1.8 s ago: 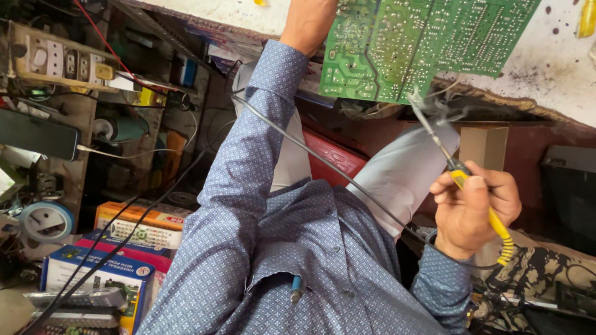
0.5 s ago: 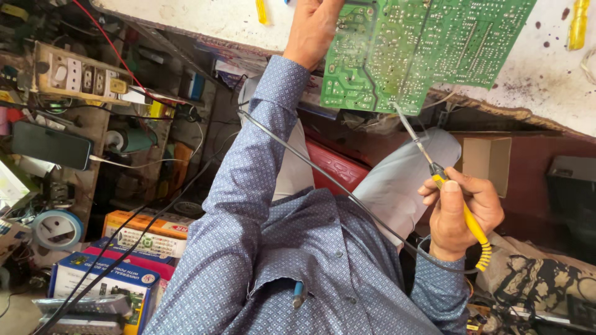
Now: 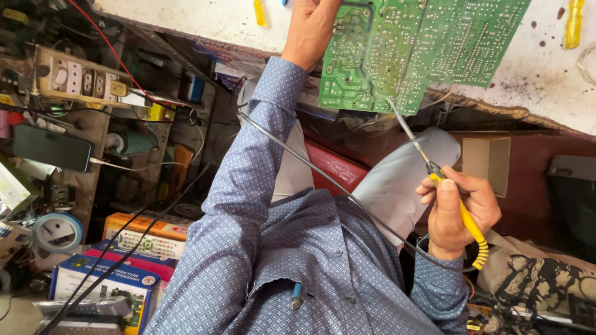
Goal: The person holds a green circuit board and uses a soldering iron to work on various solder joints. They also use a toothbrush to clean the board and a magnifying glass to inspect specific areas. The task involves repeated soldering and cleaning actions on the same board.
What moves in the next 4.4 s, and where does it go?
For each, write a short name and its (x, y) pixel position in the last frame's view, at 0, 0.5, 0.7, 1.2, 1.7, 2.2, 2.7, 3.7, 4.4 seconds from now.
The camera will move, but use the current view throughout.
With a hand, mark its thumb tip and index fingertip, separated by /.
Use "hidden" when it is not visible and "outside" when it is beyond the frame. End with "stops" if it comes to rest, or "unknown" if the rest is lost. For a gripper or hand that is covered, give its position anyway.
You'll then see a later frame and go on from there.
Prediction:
large green circuit board: (413, 33) (401, 39) (400, 39) (399, 38) (405, 31) (406, 32) (407, 33) (408, 33) (389, 33)
yellow-handled soldering iron: (436, 177) (444, 182) (460, 181) (497, 186) (449, 167) (432, 148) (427, 143) (427, 144) (482, 163)
left hand: outside/(336, 11) outside/(331, 10) outside/(335, 5) outside/(327, 8) outside outside outside outside outside
right hand: (450, 182)/(447, 175) (454, 185)/(455, 177) (470, 186)/(472, 178) (514, 191)/(505, 186) (465, 171)/(463, 164) (444, 154)/(444, 144) (442, 147)/(439, 137) (444, 147)/(438, 139) (504, 166)/(485, 161)

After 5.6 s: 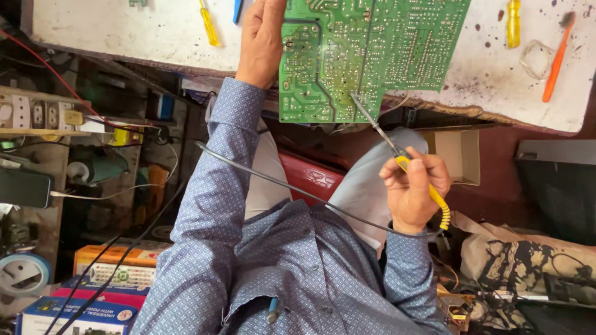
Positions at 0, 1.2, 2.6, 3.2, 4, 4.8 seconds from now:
large green circuit board: (363, 47) (365, 51) (338, 43) (334, 46) (356, 52) (357, 51)
yellow-handled soldering iron: (402, 160) (396, 152) (510, 154) (507, 150) (403, 82) (407, 53)
left hand: outside/(294, 7) (279, 2)/outside outside/(285, 2) outside/(278, 3) outside (285, 1)/outside
right hand: (419, 164)/(413, 155) (409, 156)/(406, 146) (526, 153)/(519, 149) (519, 147)/(513, 145) (425, 76)/(416, 82) (426, 41)/(414, 47)

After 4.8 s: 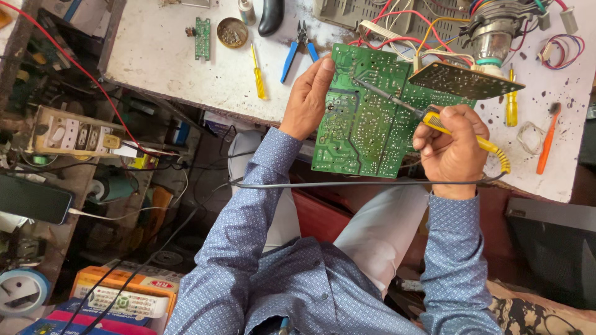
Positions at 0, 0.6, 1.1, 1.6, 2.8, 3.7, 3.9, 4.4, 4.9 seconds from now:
large green circuit board: (386, 112) (386, 112) (386, 113) (386, 113) (379, 120) (372, 107) stops
yellow-handled soldering iron: (432, 119) (435, 114) (431, 122) (419, 135) (516, 184) (519, 202) (518, 201) (530, 207) (528, 207)
left hand: (328, 66)/(341, 56) (329, 68)/(341, 57) (329, 68)/(342, 59) (329, 68)/(341, 59) (318, 72)/(323, 58) (310, 60)/(331, 68) (311, 60)/(332, 65) stops
right hand: (450, 112)/(439, 116) (455, 106)/(450, 109) (450, 115)/(439, 120) (433, 128)/(424, 128) (544, 187)/(529, 192) (529, 201)/(524, 198) (529, 199)/(524, 197) (544, 206)/(536, 209) (544, 207)/(534, 211)

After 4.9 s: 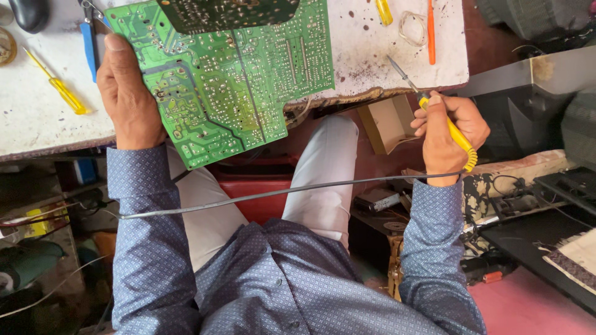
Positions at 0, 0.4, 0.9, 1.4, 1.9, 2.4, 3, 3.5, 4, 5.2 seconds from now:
large green circuit board: (227, 68) (226, 67) (226, 68) (228, 66) (254, 72) (251, 79) stops
yellow-handled soldering iron: (426, 102) (432, 111) (426, 109) (410, 98) (369, 98) (291, 75) (283, 73) (282, 75) stops
left hand: (112, 47)/(153, 41) (111, 45)/(153, 42) (111, 45)/(152, 40) (116, 51)/(154, 47) (155, 58)/(168, 42) (155, 56)/(173, 37) stops
right hand: (437, 96)/(432, 103) (444, 105)/(439, 111) (436, 102)/(430, 108) (418, 92)/(414, 97) (385, 92)/(381, 105) (303, 62)/(298, 69) (295, 62)/(291, 70) (295, 63)/(291, 75) (300, 64)/(296, 73) (299, 66)/(295, 73)

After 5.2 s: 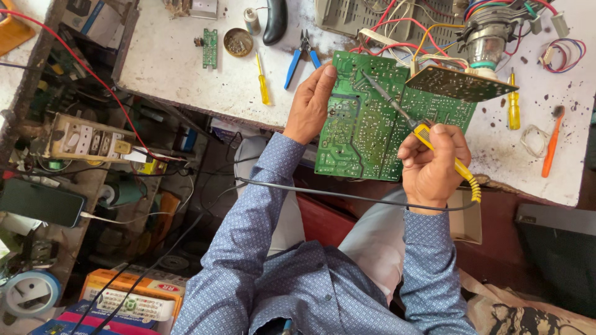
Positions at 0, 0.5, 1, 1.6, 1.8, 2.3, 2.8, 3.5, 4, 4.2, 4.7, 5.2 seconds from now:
yellow-handled soldering iron: (422, 131) (419, 133) (417, 132) (415, 135) (415, 138) (507, 183) (400, 176) (394, 177) (400, 171) stops
right hand: (439, 129)/(431, 132) (436, 129)/(428, 135) (437, 129)/(428, 134) (434, 132)/(426, 137) (435, 135)/(426, 141) (529, 183)/(518, 186) (405, 180)/(407, 171) (393, 181)/(399, 171) (397, 176)/(403, 167) (398, 176)/(403, 167) (400, 176)/(406, 166) (408, 176)/(409, 165)

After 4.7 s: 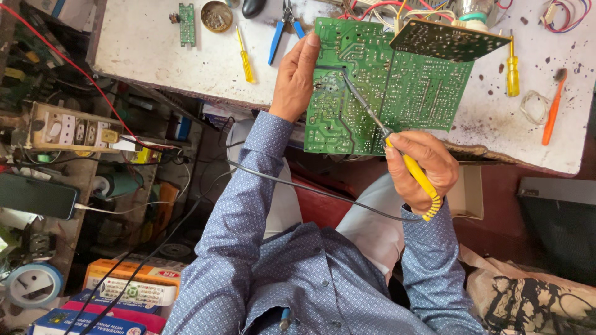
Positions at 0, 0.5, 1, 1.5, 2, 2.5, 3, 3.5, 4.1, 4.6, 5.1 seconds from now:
yellow-handled soldering iron: (390, 141) (389, 142) (390, 143) (430, 140) (404, 111) (403, 111) (400, 112) (398, 112) (389, 117) (370, 123) (403, 115)
right hand: (390, 146)/(395, 134) (399, 146)/(399, 135) (403, 145)/(399, 137) (450, 139)/(440, 137) (422, 106)/(413, 107) (421, 106)/(411, 107) (418, 108)/(410, 111) (416, 107)/(409, 110) (400, 115)/(396, 111) (373, 123)/(376, 114) (420, 111)/(412, 112)

